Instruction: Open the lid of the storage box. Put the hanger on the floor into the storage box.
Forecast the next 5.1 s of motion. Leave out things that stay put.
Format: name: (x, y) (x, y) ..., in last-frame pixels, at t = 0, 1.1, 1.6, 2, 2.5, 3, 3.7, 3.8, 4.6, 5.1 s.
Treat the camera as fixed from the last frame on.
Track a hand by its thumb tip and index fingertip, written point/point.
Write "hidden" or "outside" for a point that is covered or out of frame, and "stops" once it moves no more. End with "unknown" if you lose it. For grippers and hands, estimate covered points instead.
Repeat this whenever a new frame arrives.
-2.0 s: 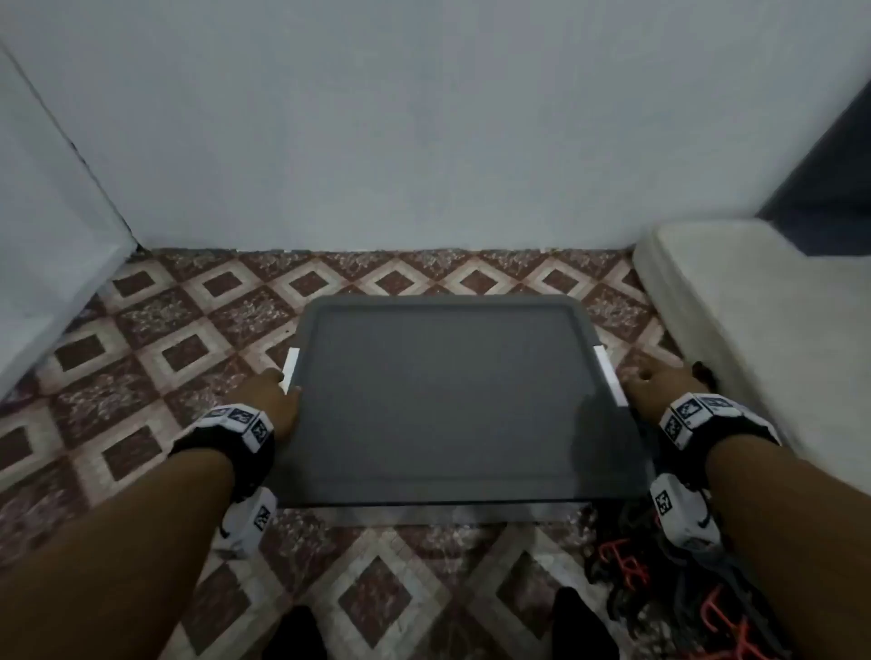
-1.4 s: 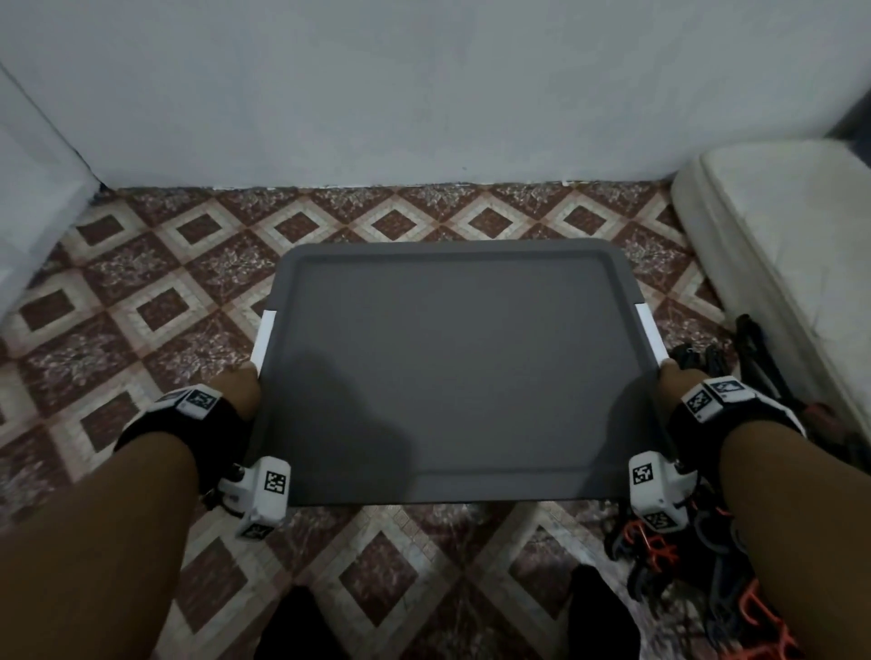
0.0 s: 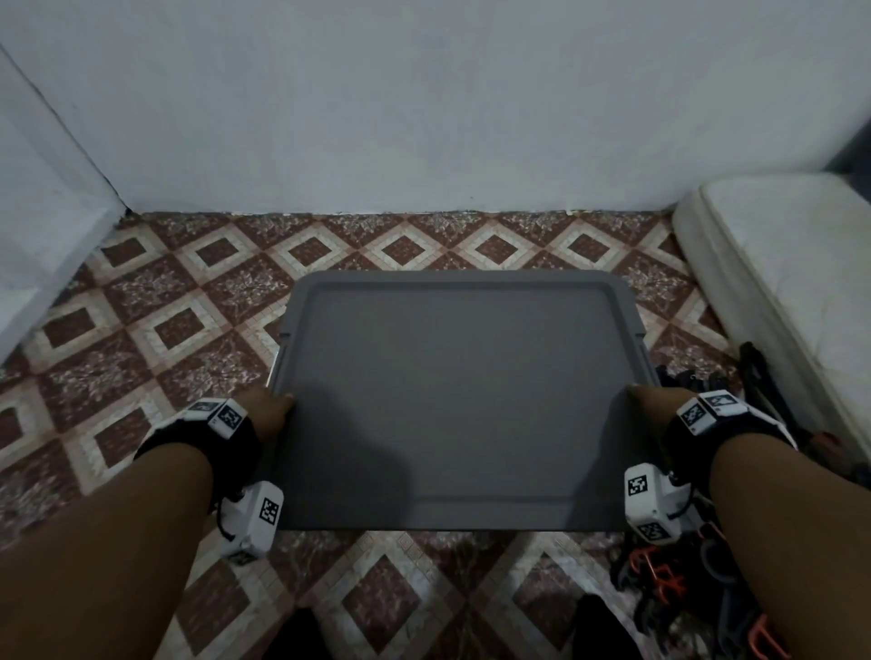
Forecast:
gray storage box lid: (460, 395) (479, 219) (443, 261) (445, 276) (453, 275) (464, 259) stops
bunch of black hangers: hidden hidden hidden hidden hidden (786, 558) (786, 558) (794, 551) (781, 560) (852, 573)
left hand: (290, 396)/(262, 400) (254, 210)/(218, 161) unknown
right hand: (624, 386)/(643, 406) (758, 125)/(735, 210) (601, 209)/(612, 253) unknown

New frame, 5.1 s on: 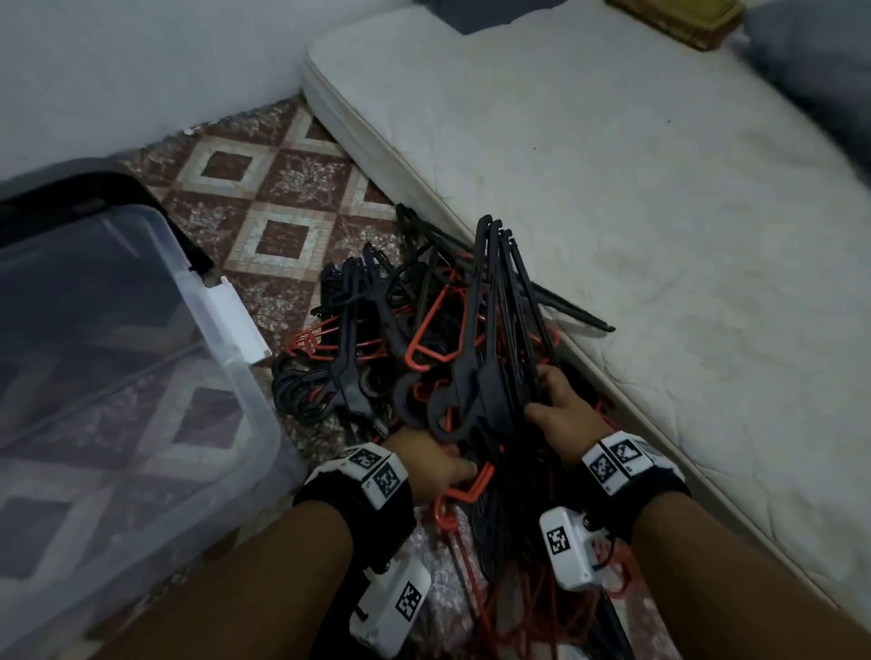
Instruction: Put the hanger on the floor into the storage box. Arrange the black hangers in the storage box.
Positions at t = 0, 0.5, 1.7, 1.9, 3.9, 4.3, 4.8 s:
bunch of black hangers: (490, 374) (498, 363) (541, 276) (459, 182) outside stops
red plastic hanger: (438, 333) (457, 322) (536, 196) (395, 149) outside outside outside
left hand: (477, 465)/(470, 456) (504, 448)/(509, 424) (478, 441)/(496, 282) (388, 372)/(413, 165) outside outside outside
right hand: (524, 409)/(520, 374) (516, 390)/(515, 371) (551, 237)/(517, 253) (468, 59)/(460, 84) outside outside outside

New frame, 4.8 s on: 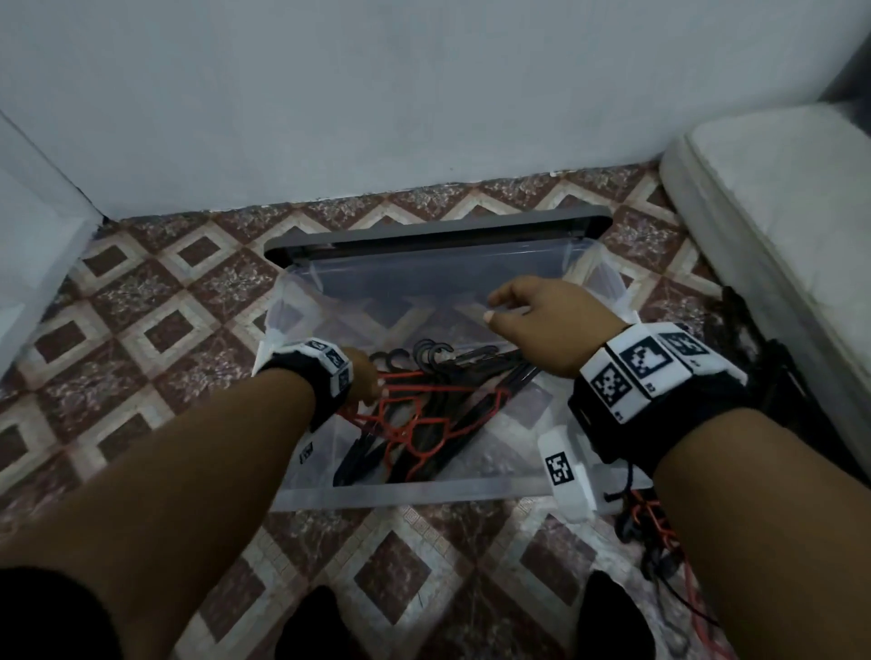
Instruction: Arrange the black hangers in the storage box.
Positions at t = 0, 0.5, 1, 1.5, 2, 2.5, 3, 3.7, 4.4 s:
bunch of black hangers: (435, 408) (435, 408) (445, 379) (430, 378) (482, 357) (493, 323) (501, 312) (527, 307) (513, 321)
red plastic hanger: (425, 411) (471, 420) stops
black plastic hanger: hidden hidden hidden hidden hidden hidden hidden (427, 356) (418, 389)
left hand: (385, 390)/(363, 400) (452, 358)/(437, 326) (451, 342)/(453, 330) (440, 284)/(459, 276) (437, 255)/(426, 270) (408, 364)/(398, 368) (444, 365)/(434, 354) (416, 334)/(397, 337) (397, 305)/(400, 297)
right hand: (485, 310)/(488, 298) (504, 309)/(506, 309) (502, 313)/(506, 311) (476, 290)/(474, 264) (484, 294)/(467, 267) (504, 271)/(484, 253) (514, 270)/(497, 250) (537, 239)/(521, 221) (510, 262)/(493, 246)

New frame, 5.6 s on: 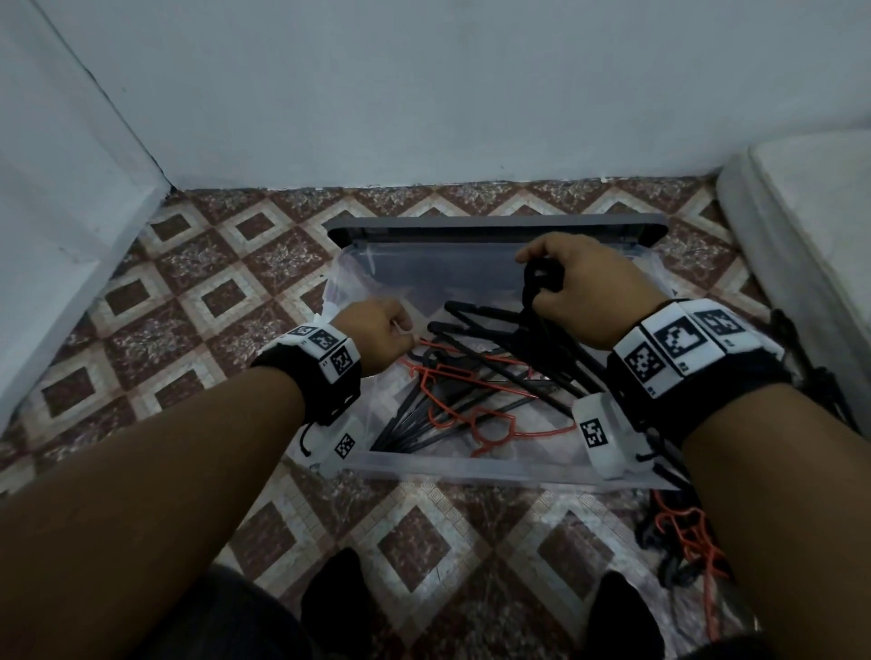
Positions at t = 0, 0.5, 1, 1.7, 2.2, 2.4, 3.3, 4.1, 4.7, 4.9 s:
bunch of black hangers: (544, 354) (546, 343) (549, 313) (542, 319) (597, 300) (601, 300) (550, 356) (548, 356) (561, 321) (554, 314)
black plastic hanger: hidden hidden hidden (464, 383) (486, 355) (484, 327) (513, 378) hidden hidden hidden
left hand: (415, 336)/(406, 327) (411, 325)/(398, 326) (417, 376)/(410, 358) (453, 365)/(444, 343) (487, 343)/(475, 338) (486, 304)/(474, 300) (528, 314)/(525, 296) (466, 364)/(451, 319) (418, 361)/(414, 334) (430, 352)/(437, 328)
right hand: (537, 296)/(517, 257) (549, 284)/(535, 264) (562, 267)/(545, 247) (557, 273)/(541, 253) (615, 248)/(592, 235) (624, 242)/(599, 229) (530, 309)/(516, 280) (546, 286)/(532, 276) (575, 272)/(566, 257) (567, 273)/(559, 256)

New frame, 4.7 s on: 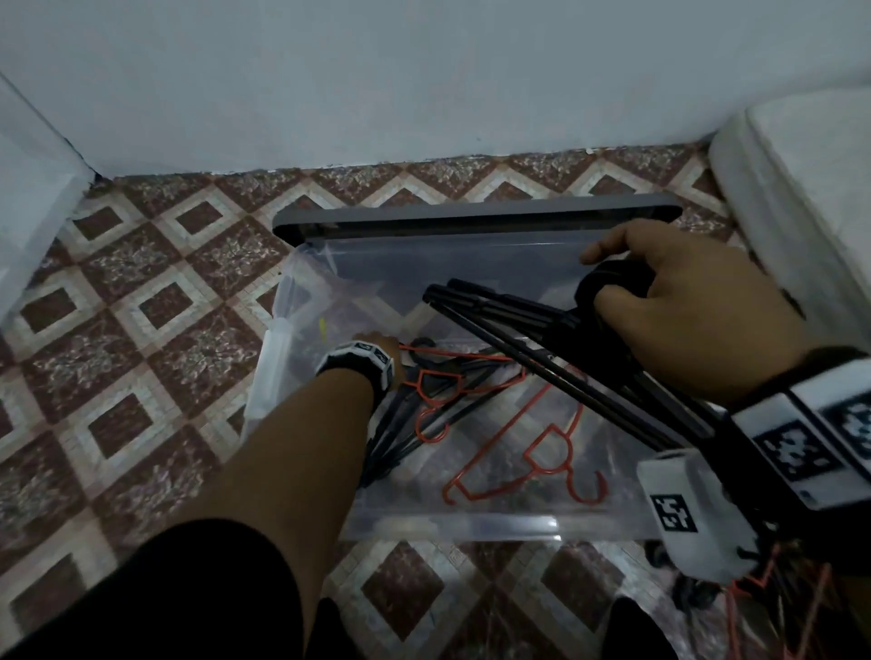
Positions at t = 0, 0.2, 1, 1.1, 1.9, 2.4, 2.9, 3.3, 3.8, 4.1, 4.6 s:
bunch of black hangers: (578, 351) (568, 342) (556, 347) (557, 349) (555, 339) (554, 337) (556, 340) (578, 321) (639, 335) (675, 343) (598, 389)
red plastic hanger: (444, 381) (444, 381) (444, 381) (444, 381) (469, 427) (479, 423) stops
black plastic hanger: hidden hidden (421, 385) (417, 387) (419, 383) (416, 387) (417, 385) (434, 372) (461, 367) (454, 347) (492, 390)
black plastic hanger: hidden hidden (441, 379) (441, 379) (441, 379) (441, 381) (438, 378) (452, 367) (471, 369) (495, 452) (495, 452)
left hand: (395, 375)/(389, 342) (409, 361)/(415, 332) (403, 405)/(410, 373) (398, 408)/(415, 378) (406, 442)/(413, 432) (399, 426)/(394, 392) (396, 411)/(397, 389) (406, 411)/(405, 392) (435, 366)/(420, 369) (412, 330)/(415, 333) (426, 332)/(441, 326)
right hand: (596, 285)/(582, 264) (585, 287)/(572, 263) (581, 293)/(564, 263) (577, 295)/(565, 263) (573, 284)/(563, 250) (568, 286)/(557, 253) (578, 286)/(568, 253) (592, 257)/(583, 222) (669, 240)/(663, 201) (681, 245)/(672, 210) (585, 281)/(572, 285)

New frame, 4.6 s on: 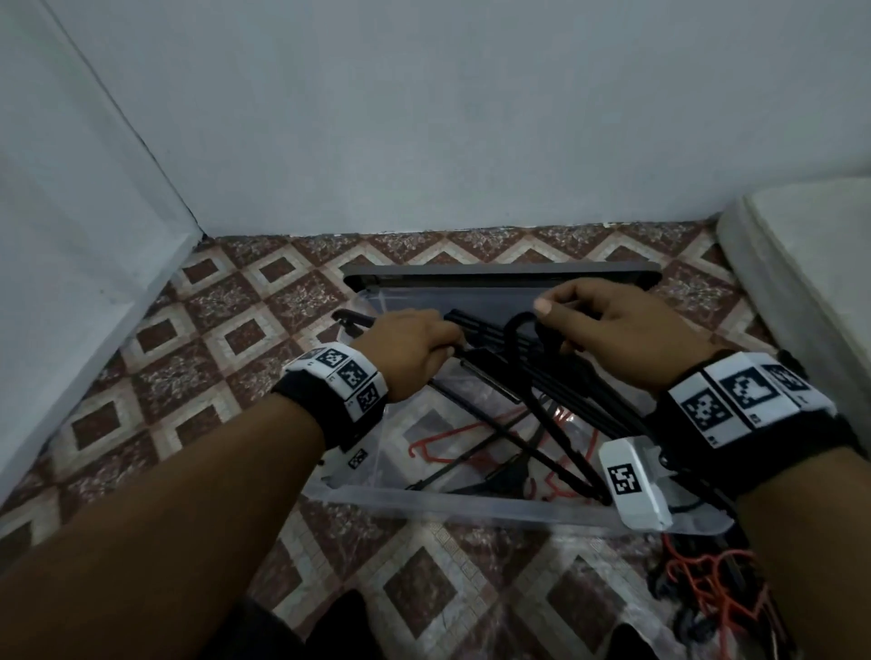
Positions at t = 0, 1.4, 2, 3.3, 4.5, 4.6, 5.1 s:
bunch of black hangers: (551, 374) (569, 378) (575, 359) (533, 388) (507, 331) (508, 334) (507, 311)
left hand: (450, 346)/(461, 345) (441, 449)/(428, 436) (464, 472)/(464, 467) (490, 404)/(487, 335) (457, 342)/(445, 344) (460, 342)/(448, 345) (457, 327)/(448, 318)
right hand: (537, 305)/(539, 312) (573, 333)/(555, 315) (582, 320)/(569, 302) (513, 369)/(508, 344) (579, 329)/(571, 320) (579, 332)/(571, 323) (607, 313)/(595, 298)

